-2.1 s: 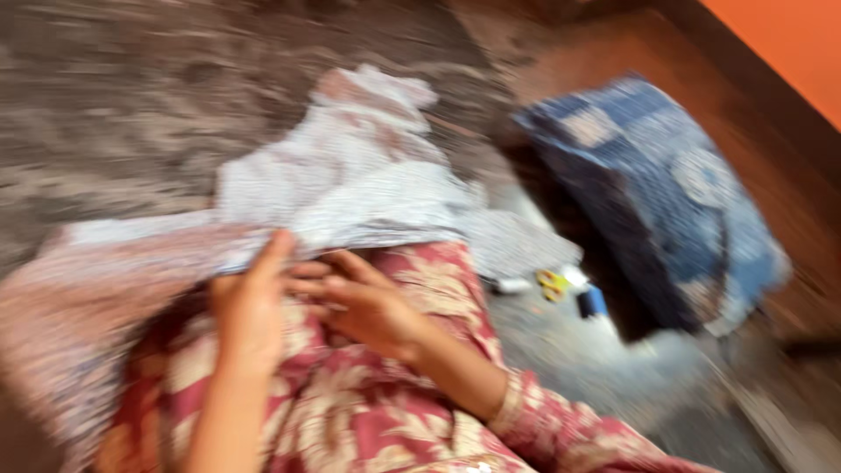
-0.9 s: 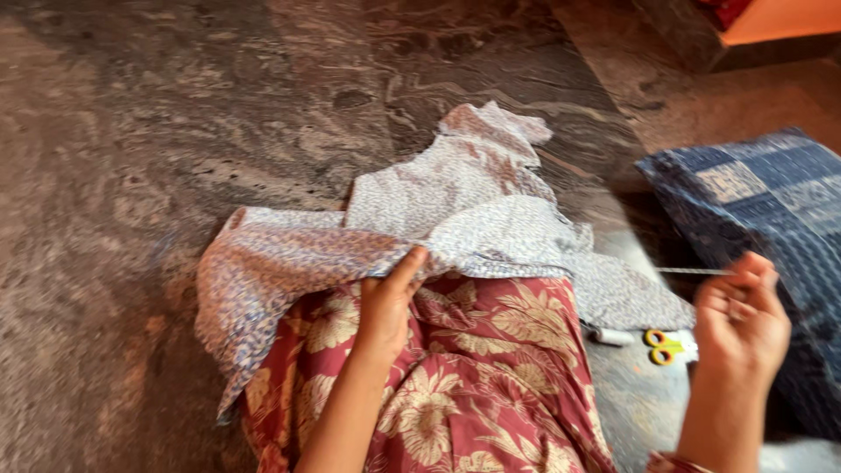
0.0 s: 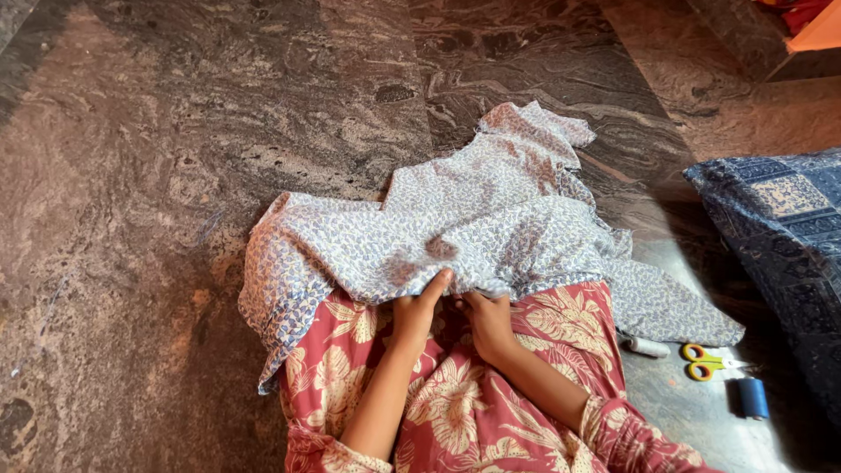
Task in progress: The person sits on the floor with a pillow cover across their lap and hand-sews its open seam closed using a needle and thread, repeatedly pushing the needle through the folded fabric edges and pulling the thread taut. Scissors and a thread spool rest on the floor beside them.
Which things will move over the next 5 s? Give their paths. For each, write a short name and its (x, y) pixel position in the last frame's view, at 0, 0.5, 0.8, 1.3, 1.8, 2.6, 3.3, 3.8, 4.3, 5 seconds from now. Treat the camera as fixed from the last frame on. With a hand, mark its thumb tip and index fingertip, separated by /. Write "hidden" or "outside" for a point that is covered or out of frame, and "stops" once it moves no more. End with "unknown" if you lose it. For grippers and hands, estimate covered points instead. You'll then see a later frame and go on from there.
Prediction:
sewing needle with white thread: hidden hidden hidden hidden hidden (619, 243) (793, 283) (483, 276) (450, 282) (444, 279)
left hand: (446, 275)/(439, 264) (439, 280)/(430, 268) (438, 279)/(431, 269) (441, 281)/(436, 270) (442, 275)/(422, 268) (448, 284)/(446, 284) (449, 281)/(447, 280) (442, 283)/(436, 275) (441, 286)/(439, 281) (442, 287)/(443, 289)
right hand: (463, 289)/(458, 286) (451, 294)/(445, 299) (449, 292)/(447, 301) (450, 291)/(447, 298) (473, 297)/(477, 290) (654, 218)/(652, 225) outside (494, 279)/(486, 274) (458, 291)/(457, 280) (471, 286)/(450, 281)

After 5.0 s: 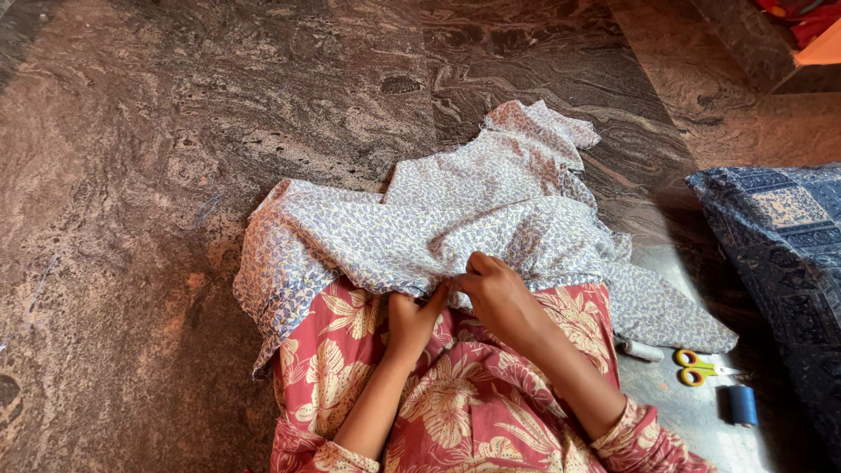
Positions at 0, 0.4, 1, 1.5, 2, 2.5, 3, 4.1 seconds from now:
white and blue floral pillow cover: (460, 227) (460, 224) (459, 225) (460, 215) (463, 190) (463, 188) (460, 194) (458, 200)
sewing needle with white thread: (449, 280) (449, 270) (455, 296) (540, 274) (768, 288) (679, 290) (456, 243) (459, 248)
left hand: (446, 287)/(447, 290) (444, 281)/(445, 281) (451, 275)/(451, 275) (445, 240)/(450, 238) (457, 198)/(446, 187) (454, 197)/(441, 185) (453, 213)/(442, 205) (455, 224)/(449, 218)
right hand: (476, 288)/(455, 282) (457, 277)/(454, 258) (467, 287)/(464, 287) (564, 277)/(558, 277) (768, 312)/(778, 295) (697, 290)/(683, 296) (468, 236)/(466, 239) (467, 246)/(470, 251)

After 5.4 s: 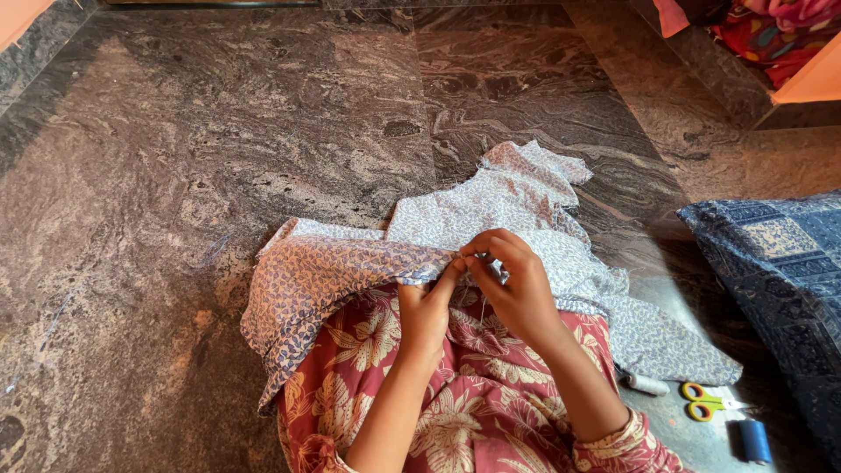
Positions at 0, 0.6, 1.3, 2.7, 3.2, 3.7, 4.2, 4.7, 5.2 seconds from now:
sewing needle with white thread: (463, 256) (637, 227) (793, 273) (457, 259) (460, 278) (462, 293) (581, 297) (747, 326) hidden
left hand: (458, 265)/(450, 249) (454, 265)/(440, 248) (453, 264)/(446, 255) (448, 269)/(448, 276) (453, 265)/(443, 286) (456, 267)/(451, 275) (454, 261)/(451, 272) (455, 261)/(452, 272) (453, 263)/(447, 279)
right hand: (470, 260)/(469, 251) (685, 196)/(675, 201) outside (480, 275)/(462, 254) (484, 310)/(477, 305) (474, 286)/(473, 291) (599, 294)/(596, 292) (761, 336)/(760, 328) (485, 306)/(481, 308)

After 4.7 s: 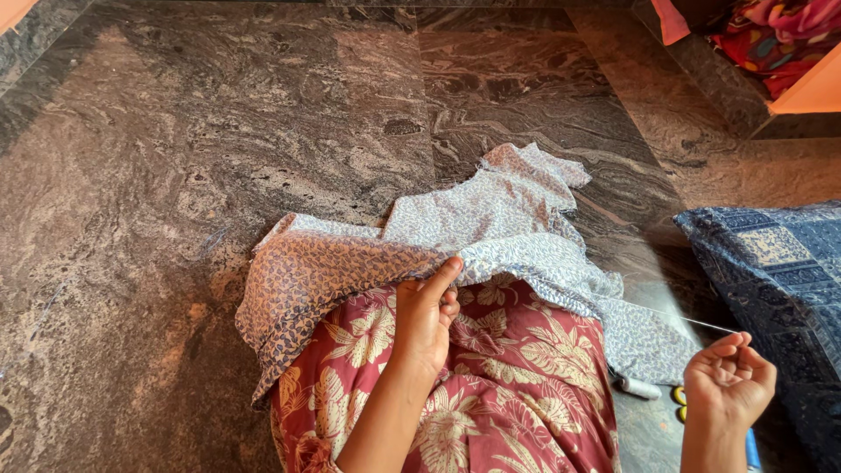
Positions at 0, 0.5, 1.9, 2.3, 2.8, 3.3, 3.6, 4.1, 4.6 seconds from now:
sewing needle with white thread: (736, 334) hidden (465, 291) (465, 259) (562, 238) (773, 285) (769, 276) (481, 250) (473, 256)
left hand: (456, 264)/(452, 275) (454, 265)/(448, 281) (455, 269)/(448, 290) (455, 271)/(454, 266) (460, 269)/(458, 265) (460, 270)/(458, 268) (461, 269)/(460, 269) (460, 271)/(459, 261) (458, 272)/(456, 257)
right hand: (749, 343)/(749, 336) (483, 309)/(479, 310) (480, 294)/(482, 290) (476, 270)/(476, 252) (603, 213)/(594, 224) (832, 279)/(834, 283) (814, 268)/(810, 277) (511, 260)/(489, 248) (505, 268)/(480, 252)

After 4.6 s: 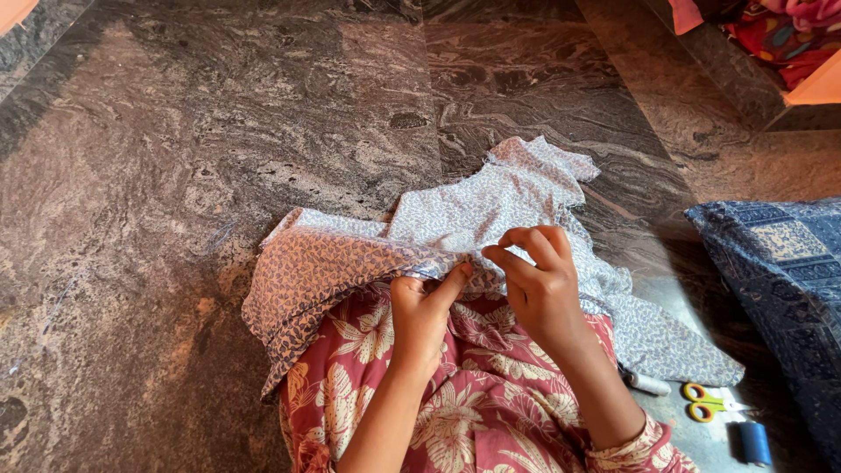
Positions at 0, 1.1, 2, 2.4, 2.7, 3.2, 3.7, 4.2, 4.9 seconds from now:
sewing needle with white thread: (480, 254) (474, 296) (767, 330) (604, 314) (466, 301) (468, 298) (474, 295) (470, 296) (481, 264)
left hand: (464, 270)/(463, 255) (468, 271)/(461, 266) (471, 266)/(465, 272) (471, 269)/(468, 276) (471, 270)/(467, 272) (473, 272)/(471, 274) (472, 270)/(470, 267) stops
right hand: (512, 267)/(487, 250) (481, 289)/(482, 286) (783, 342)/(786, 337) (585, 316)/(588, 318) (481, 290)/(481, 292) (481, 291)/(484, 295) (483, 288)/(489, 295) (480, 287)/(479, 287) (491, 279)/(490, 262)

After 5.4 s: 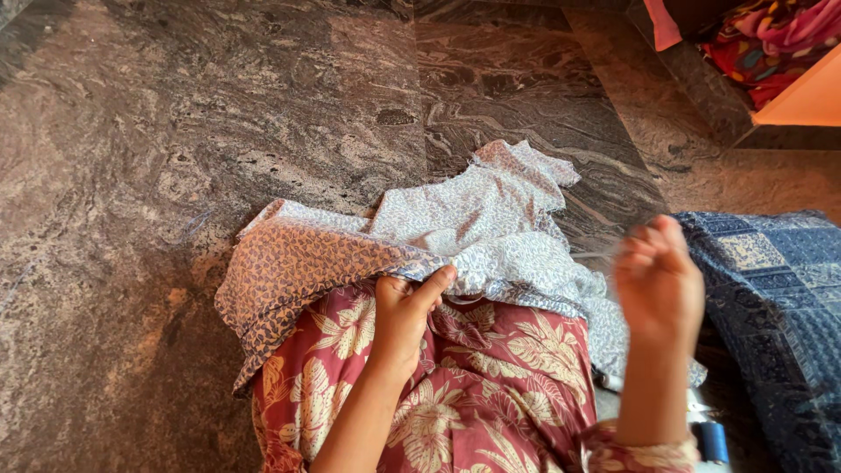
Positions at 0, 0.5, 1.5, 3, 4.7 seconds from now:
sewing needle with white thread: (628, 244) (765, 293) (460, 254) (450, 296) hidden
right hand: (671, 225)/(665, 227) (805, 296)/(811, 288) (491, 266)/(467, 251) (463, 292)/(465, 293) (497, 311)/(493, 310)

